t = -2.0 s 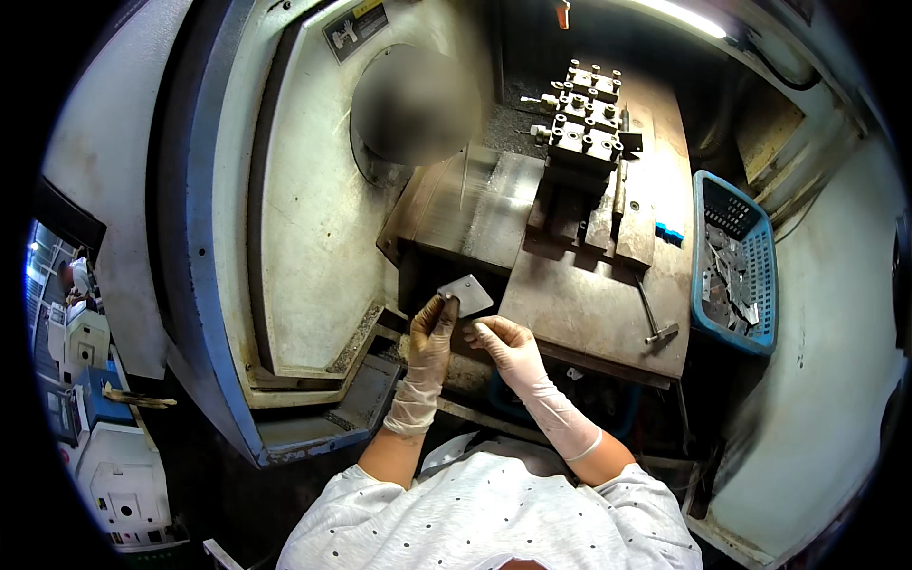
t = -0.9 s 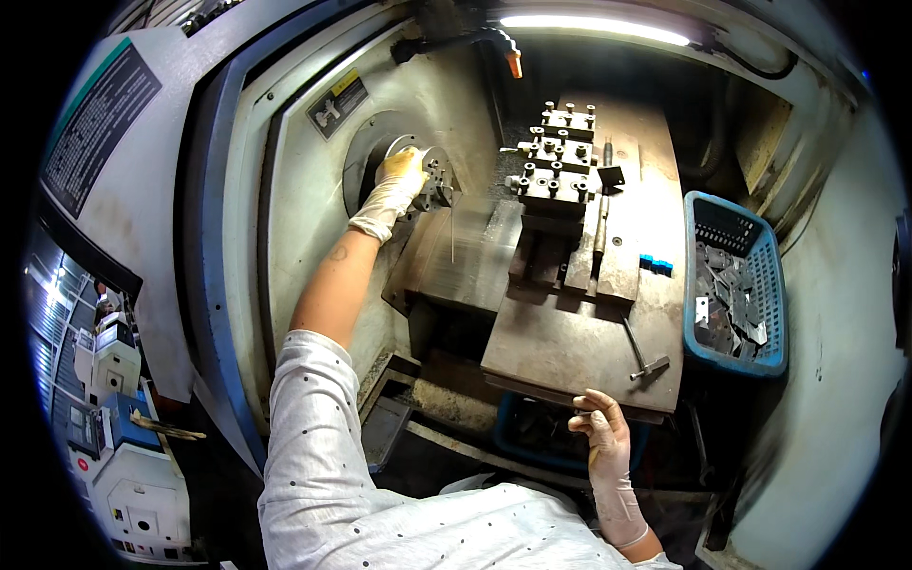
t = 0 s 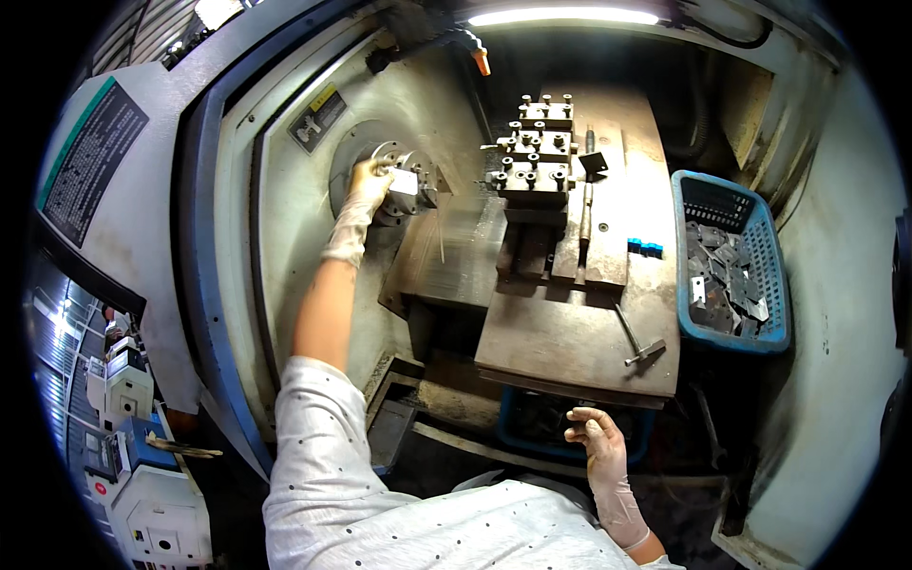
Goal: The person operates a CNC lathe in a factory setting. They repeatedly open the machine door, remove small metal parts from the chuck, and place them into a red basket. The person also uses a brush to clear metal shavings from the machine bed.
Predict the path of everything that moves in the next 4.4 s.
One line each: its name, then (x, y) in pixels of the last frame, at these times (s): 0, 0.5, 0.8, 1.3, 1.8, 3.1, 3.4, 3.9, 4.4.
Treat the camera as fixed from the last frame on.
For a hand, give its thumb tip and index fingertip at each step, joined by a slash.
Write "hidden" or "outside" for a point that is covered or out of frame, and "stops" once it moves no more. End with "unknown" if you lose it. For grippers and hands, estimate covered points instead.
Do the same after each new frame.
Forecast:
flat square metal plate: (403, 181) (345, 230) (413, 185) (404, 184) (407, 187) (399, 180) (404, 182) (417, 177) (417, 177)
L-shaped hex key: (440, 232) (440, 232) (440, 232) (440, 232) (440, 232) (440, 232) (440, 232) (438, 221) (445, 204)
left hand: (394, 177)/(391, 160) (359, 223)/(360, 207) (419, 183)/(412, 171) (406, 180)/(397, 164) (408, 177)/(399, 159) (415, 201)/(374, 159) (416, 191)/(383, 169) (429, 191)/(394, 162) (430, 191)/(400, 165)
right hand: (589, 421)/(576, 413) (590, 412)/(576, 404) (594, 418)/(581, 410) (612, 425)/(598, 417) (615, 423)/(601, 418) (605, 420)/(590, 415) (508, 369)/(489, 365) (439, 237)/(443, 225) (453, 208)/(466, 182)

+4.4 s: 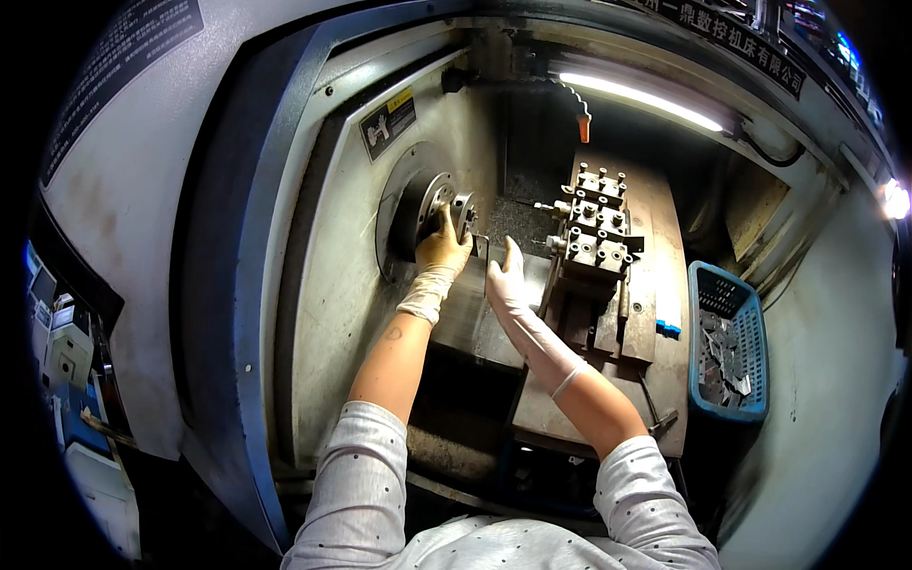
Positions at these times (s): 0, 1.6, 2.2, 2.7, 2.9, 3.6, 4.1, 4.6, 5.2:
L-shaped hex key: (487, 254) (502, 213) (491, 247) (485, 255) (487, 257) (491, 266) (479, 261) (485, 252) (613, 376)
left hand: (469, 235)/(443, 200) (473, 236)/(446, 197) (475, 238)/(448, 202) (474, 220)/(449, 193) (492, 167)/(474, 143) (470, 213)/(464, 194) (468, 209)/(462, 193) (469, 210)/(464, 194) (543, 334)/(509, 296)
right hand: (493, 259)/(508, 235) (483, 266)/(489, 265) (491, 253)/(494, 253) (475, 272)/(469, 283) (477, 279)/(480, 285) (482, 273)/(480, 287) (477, 271)/(472, 289) (483, 250)/(473, 263) (618, 385)/(615, 377)

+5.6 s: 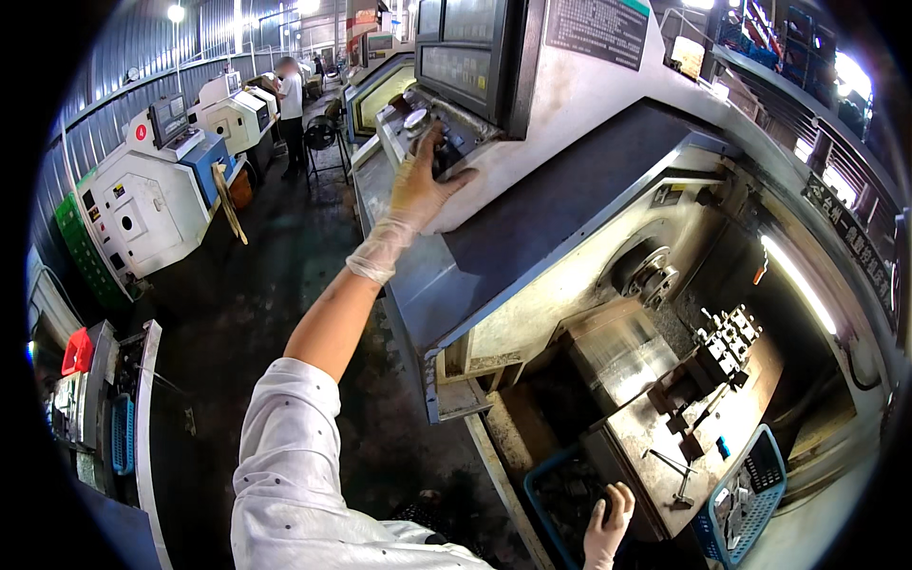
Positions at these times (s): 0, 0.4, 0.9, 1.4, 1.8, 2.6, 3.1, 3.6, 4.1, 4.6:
air blow gun with green trigger: hidden hidden (143, 363) (143, 363) hidden hidden (154, 368) (102, 351) hidden hidden
left hand: (469, 171)/(432, 119) (481, 177)/(456, 136) (110, 468)/(91, 463) unknown
right hand: (605, 500)/(614, 487) (492, 455)/(490, 441) (220, 420)/(218, 418) (76, 449)/(80, 455) unknown

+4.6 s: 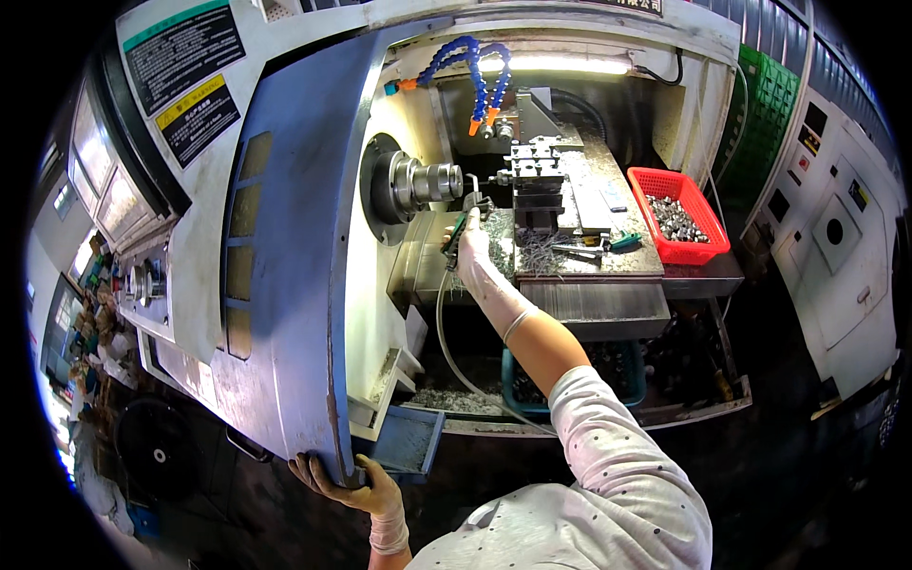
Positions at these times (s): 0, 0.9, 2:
air blow gun with green trigger: (465, 218) (648, 282) hidden
left hand: (350, 460)/(307, 459) (332, 457)/(293, 466) (354, 425)/(307, 441)
right hand: (477, 206)/(456, 220) (655, 271)/(634, 267) (584, 369)/(583, 364)

